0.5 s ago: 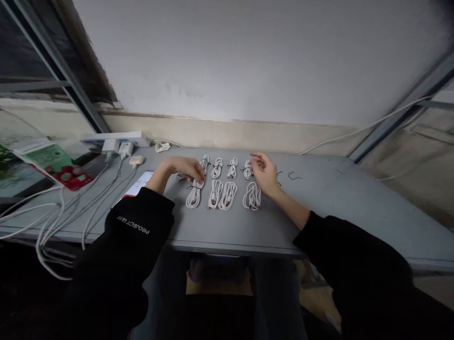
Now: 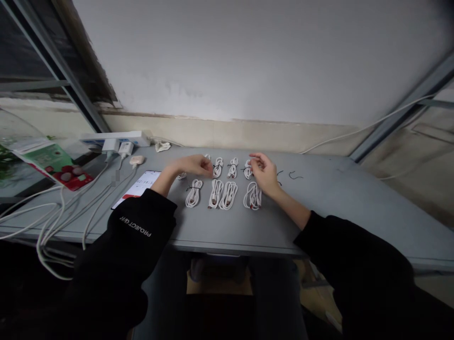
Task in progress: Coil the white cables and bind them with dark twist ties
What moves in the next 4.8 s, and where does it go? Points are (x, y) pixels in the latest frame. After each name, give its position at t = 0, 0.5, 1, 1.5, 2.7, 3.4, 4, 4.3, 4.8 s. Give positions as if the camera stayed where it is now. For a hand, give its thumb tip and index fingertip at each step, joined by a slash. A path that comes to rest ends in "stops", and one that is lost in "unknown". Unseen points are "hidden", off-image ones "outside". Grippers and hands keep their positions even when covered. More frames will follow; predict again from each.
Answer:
coiled white cable: (215, 194) (211, 195) (232, 165) (238, 162) (227, 162) (233, 162) (237, 162) (234, 161) (238, 164)
dark twist tie: (279, 172) (279, 172) (279, 172) (279, 172) (256, 156) (237, 165) (237, 163) (235, 163) (239, 160)
left hand: (214, 179)/(211, 177) (218, 189)/(216, 186) (230, 156)/(229, 150) (250, 168)/(252, 165) (241, 157)/(235, 169) unknown
right hand: (251, 160)/(248, 157) (249, 160)/(247, 158) (242, 163)/(237, 162) (236, 170)/(233, 172) (256, 160)/(254, 161) (243, 166)/(240, 169) (239, 168)/(237, 169) (238, 168)/(234, 167) (243, 163)/(239, 163)

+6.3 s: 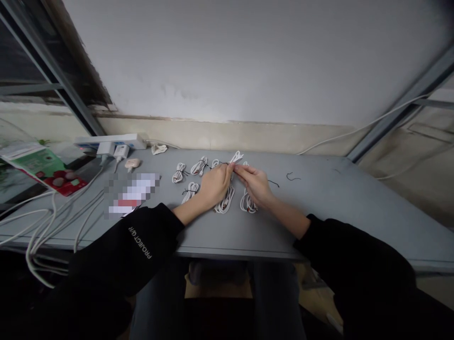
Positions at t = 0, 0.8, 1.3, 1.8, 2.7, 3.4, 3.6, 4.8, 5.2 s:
coiled white cable: (235, 161) (238, 159) (238, 158) (239, 162) (242, 170) (246, 174) (244, 174) (242, 177) (238, 170)
left hand: (232, 164)/(231, 175) (237, 165)/(243, 169) (236, 164)/(241, 168) (239, 169)/(233, 153) (236, 168)/(235, 163) (238, 173)/(241, 170) (235, 173)/(238, 171) (238, 169)/(234, 175) (236, 169)/(233, 175)
right hand: (233, 166)/(232, 167) (238, 162)/(235, 162) (237, 162)/(233, 161) (237, 162)/(235, 166) (236, 161)/(238, 171) (236, 165)/(241, 172) (235, 165)/(241, 173) (234, 164)/(240, 177) (231, 164)/(232, 171)

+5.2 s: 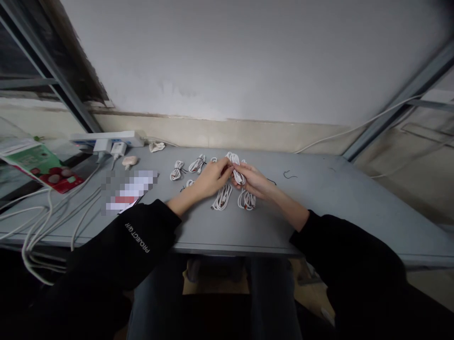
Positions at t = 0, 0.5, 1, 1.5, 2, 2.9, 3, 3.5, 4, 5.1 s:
coiled white cable: (236, 168) (235, 168) (237, 167) (234, 166) (233, 169) (242, 170) (242, 170) (243, 173) (246, 172) (235, 160)
left hand: (234, 167)/(231, 173) (233, 167)/(229, 176) (232, 167)/(230, 176) (229, 161)/(227, 170) (230, 167)/(226, 173) (230, 173)/(235, 166) (230, 174)/(235, 164) (234, 175)/(236, 173) (232, 169)/(234, 170) (228, 157)/(225, 167)
right hand: (229, 162)/(230, 169) (229, 161)/(231, 169) (234, 155)/(239, 171) (234, 161)/(230, 170) (231, 165)/(231, 171) (240, 168)/(241, 167) (239, 168)/(242, 168) (236, 170)/(242, 174) (237, 168)/(246, 173) (234, 162)/(230, 158)

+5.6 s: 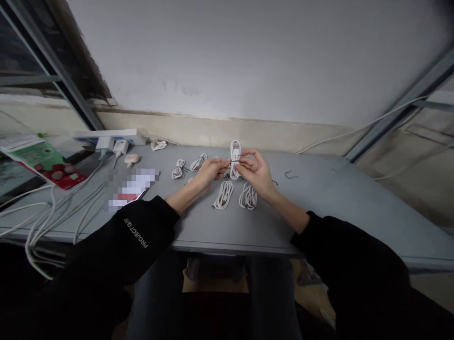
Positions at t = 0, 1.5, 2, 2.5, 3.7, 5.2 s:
coiled white cable: (235, 161) (209, 192) (203, 200) stops
coiled white cable: (223, 195) (223, 195) (223, 195) (221, 194) (215, 157) (240, 176)
dark twist tie: (235, 162) (211, 187) (208, 191) hidden hidden hidden
left hand: (232, 161)/(225, 168) (218, 183)/(214, 180) (215, 184)/(210, 184) (234, 183)/(230, 174) (227, 155)/(218, 165) (239, 181)/(240, 171)
right hand: (233, 165)/(236, 155) (232, 177)/(224, 178) (225, 183)/(220, 183) (230, 180)/(226, 179) (243, 161)/(238, 156) (235, 175)/(241, 157)

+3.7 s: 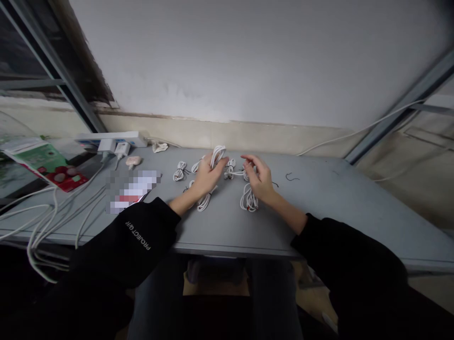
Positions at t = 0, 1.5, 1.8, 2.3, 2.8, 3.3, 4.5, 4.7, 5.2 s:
coiled white cable: (216, 160) (242, 178) (239, 183) (240, 181) (241, 179) (240, 181) (227, 162) (228, 163) (228, 165)
dark twist tie: (275, 184) (275, 184) (275, 184) (275, 184) (275, 184) (275, 184) (275, 184) (270, 186) (261, 175)
left hand: (228, 157)/(219, 167) (241, 183)/(241, 174) (239, 186)/(238, 188) (240, 183)/(242, 183) (240, 183)/(238, 183) (235, 186)/(237, 189) (230, 160)/(229, 173) (235, 161)/(229, 174) (236, 169)/(231, 176)
right hand: (244, 164)/(240, 159) (237, 177)/(243, 159) (232, 180)/(230, 182) (237, 175)/(232, 176) (237, 172)/(235, 174) (231, 180)/(230, 173) (268, 181)/(268, 177) (272, 185)/(275, 186) (263, 172)/(264, 173)

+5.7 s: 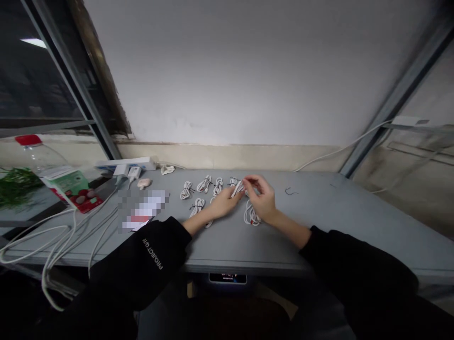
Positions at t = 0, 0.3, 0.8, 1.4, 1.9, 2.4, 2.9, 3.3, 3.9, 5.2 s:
dark twist tie: (252, 185) (245, 183) (230, 177) (238, 182) (239, 181) (238, 182) (238, 185) hidden hidden (241, 189)
left hand: (243, 190)/(239, 198) (238, 178)/(234, 192) (237, 180)/(233, 191) (239, 185)/(243, 183) (241, 189)/(244, 184) (240, 191)/(233, 175) (244, 193)/(239, 183) (244, 192)/(239, 184) (242, 189)/(239, 187) (245, 190)/(237, 189)
right hand: (244, 180)/(244, 180) (238, 184)/(238, 184) (237, 184)/(240, 182) (241, 180)/(238, 184) (240, 178)/(240, 184) (238, 179)/(241, 180) (238, 180)/(240, 187) (237, 180)/(242, 189) stops

